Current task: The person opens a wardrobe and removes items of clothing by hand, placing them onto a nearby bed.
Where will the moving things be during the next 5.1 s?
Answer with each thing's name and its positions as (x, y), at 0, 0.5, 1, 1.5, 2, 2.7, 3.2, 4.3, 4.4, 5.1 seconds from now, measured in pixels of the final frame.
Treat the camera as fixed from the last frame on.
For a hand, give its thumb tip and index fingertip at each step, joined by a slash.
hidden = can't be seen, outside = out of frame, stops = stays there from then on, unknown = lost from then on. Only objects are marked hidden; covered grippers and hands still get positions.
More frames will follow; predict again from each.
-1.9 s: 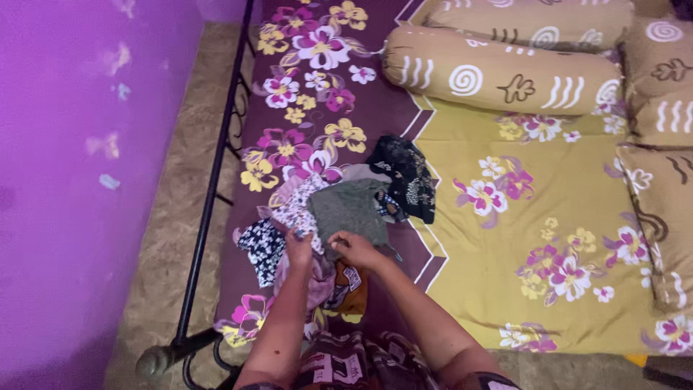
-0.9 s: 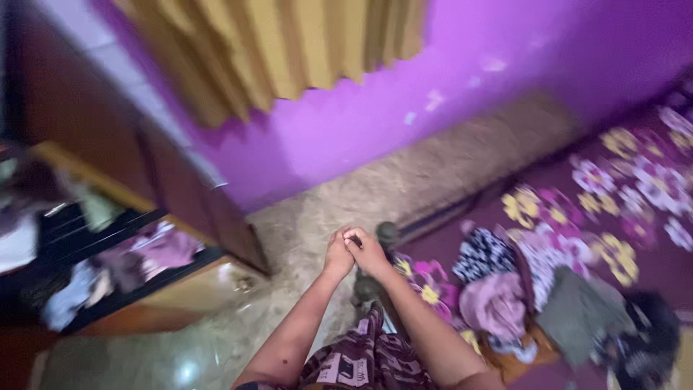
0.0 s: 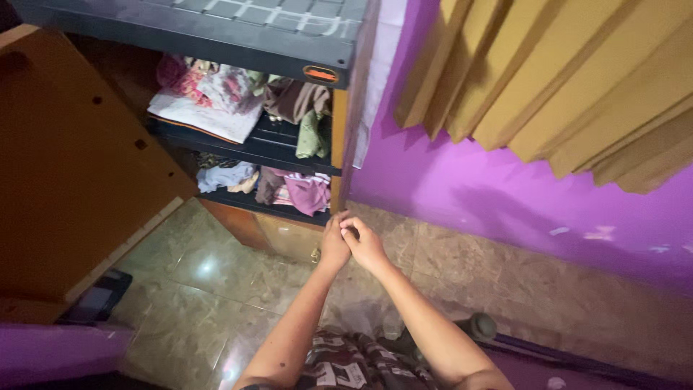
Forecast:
bundle of green and brown clothes: (305, 117) (305, 117) (305, 117) (286, 123) (276, 138) (249, 126) (220, 125) (228, 134) (229, 135) (227, 127)
left hand: (350, 229)/(346, 211) (282, 159)/(275, 133) (267, 141)/(257, 112) (267, 133)/(254, 111) (272, 136)/(265, 123) (161, 112)/(156, 104) (217, 125)/(215, 108) (229, 144)/(222, 121) (230, 145)/(222, 122) (232, 149)/(215, 127)
right hand: (343, 231)/(344, 225) (281, 151)/(283, 137) (299, 130)/(322, 95) (295, 137)/(295, 129) (267, 169)/(261, 156) (293, 156)/(299, 130) (262, 148)/(280, 116) (282, 101)/(289, 93) (284, 104)/(291, 97) (263, 140)/(295, 123)

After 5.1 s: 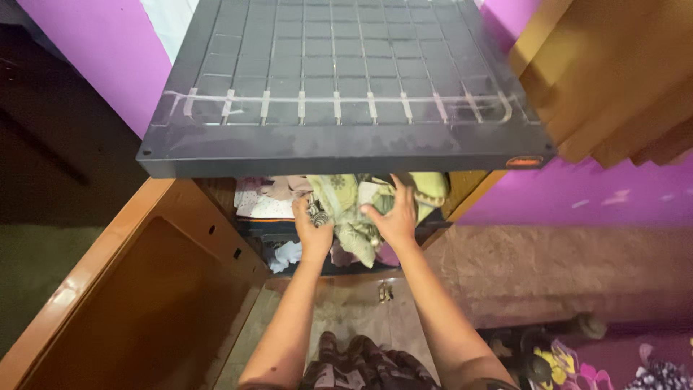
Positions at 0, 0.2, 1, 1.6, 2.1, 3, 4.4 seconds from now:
bundle of green and brown clothes: (355, 206) (355, 208) (394, 217) (401, 258) (473, 296) outside outside
left hand: (330, 216)/(311, 197) (331, 221)/(313, 200) (348, 239)/(353, 235) (361, 263)/(368, 257) (420, 292)/(428, 285) outside outside
right hand: (370, 204)/(398, 176) (365, 225)/(389, 181) (468, 217)/(448, 202) (446, 249)/(437, 241) (515, 299)/(504, 286) outside outside

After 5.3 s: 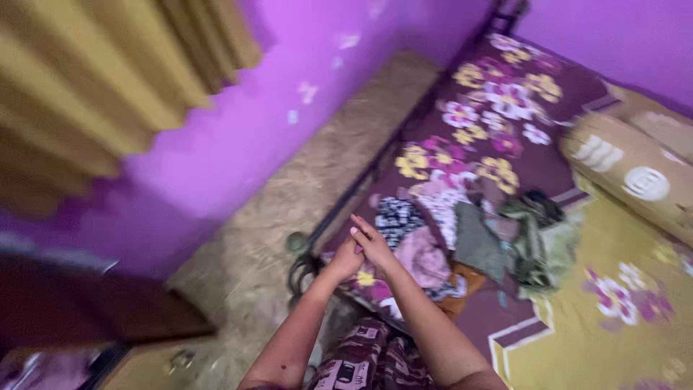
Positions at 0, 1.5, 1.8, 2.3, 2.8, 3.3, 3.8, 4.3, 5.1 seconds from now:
plain dusty pink cloth: (14, 277) (14, 277) (52, 263) (32, 305) (53, 329) (95, 313) (167, 272) (318, 256) (445, 253)
left hand: (366, 249)/(365, 233) outside outside outside outside outside/(0, 344) (122, 294)/(105, 282) (298, 260)/(288, 237) (439, 264)/(437, 240)
right hand: (354, 230)/(352, 217) outside outside outside (2, 339)/outside (13, 379)/(14, 328) (143, 295)/(133, 274) (311, 273)/(308, 250) (456, 264)/(466, 247)

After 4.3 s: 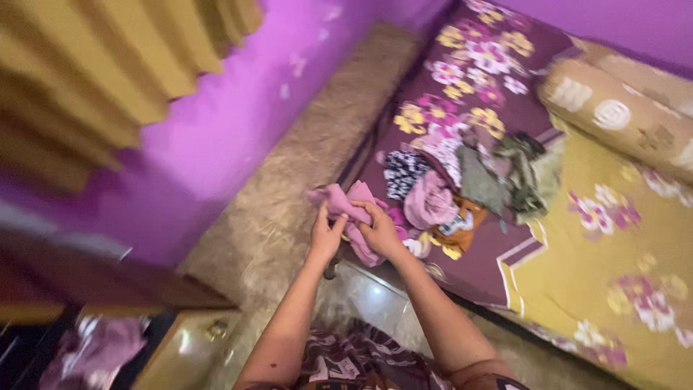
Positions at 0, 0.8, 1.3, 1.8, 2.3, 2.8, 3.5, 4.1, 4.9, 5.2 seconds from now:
plain dusty pink cloth: (353, 217) (458, 206) (534, 167) (516, 163) stops
bundle of peach and white floral clothes: outside outside outside outside outside outside outside outside (1, 321) (16, 311)
left hand: (344, 217)/(330, 199) (464, 208)/(457, 189) (532, 181)/(532, 158) (480, 178)/(488, 155) (385, 182)/(378, 150) (258, 257)/(222, 241) (72, 320)/(2, 333) outside outside outside
right hand: (361, 225)/(354, 205) (482, 203)/(489, 187) (546, 170)/(569, 157) (477, 175)/(476, 167) (381, 176)/(373, 165) (252, 255)/(234, 244) (67, 315)/(35, 311) outside (82, 251)/(71, 254) (97, 238)/(92, 229)

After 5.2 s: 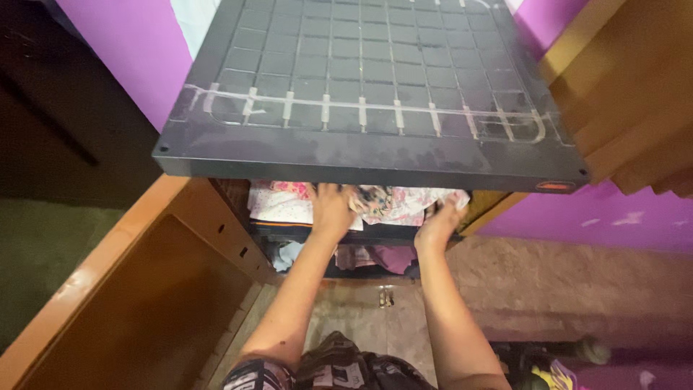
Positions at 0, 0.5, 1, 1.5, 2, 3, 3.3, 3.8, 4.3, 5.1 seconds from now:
bundle of peach and white floral clothes: (392, 202) (413, 208) (410, 225) (450, 265) (549, 342) outside outside outside outside outside
left hand: (350, 202)/(350, 180) (401, 233)/(392, 208) (395, 224)/(376, 183) (412, 264)/(421, 229) (493, 326)/(506, 293) outside outside outside outside (562, 311)/(571, 293)
right hand: (454, 201)/(456, 191) (415, 204)/(425, 191) (420, 224)/(425, 206) (482, 259)/(470, 252) (572, 341)/(569, 332) outside outside outside outside (559, 321)/(556, 306)

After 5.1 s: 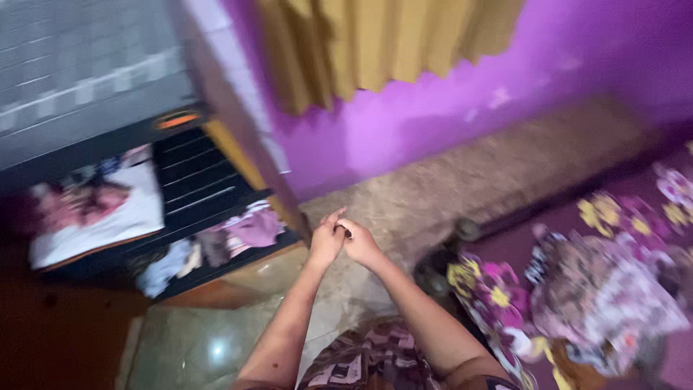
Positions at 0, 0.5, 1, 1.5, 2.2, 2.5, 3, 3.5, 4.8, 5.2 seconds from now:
bundle of pink floral and striped clothes: (81, 204) (81, 204) (81, 204) (126, 194) (92, 203) (103, 207) (118, 209) (102, 217) (415, 245) (499, 290)
left hand: (340, 226)/(343, 208) (258, 220)/(239, 197) (187, 209)/(166, 187) (120, 190)/(81, 176) (99, 199)/(78, 184) (115, 205)/(99, 198) (122, 217)/(104, 196) (84, 216)/(73, 209) (387, 244)/(398, 212) (493, 282)/(500, 253)
right hand: (341, 235)/(334, 225) (267, 228)/(251, 219) (207, 218)/(186, 207) (143, 225)/(131, 206) (143, 219)/(134, 205) (145, 215)/(145, 205) (159, 204)/(165, 190) (112, 227)/(121, 191) (437, 247)/(423, 240) (497, 293)/(515, 282)

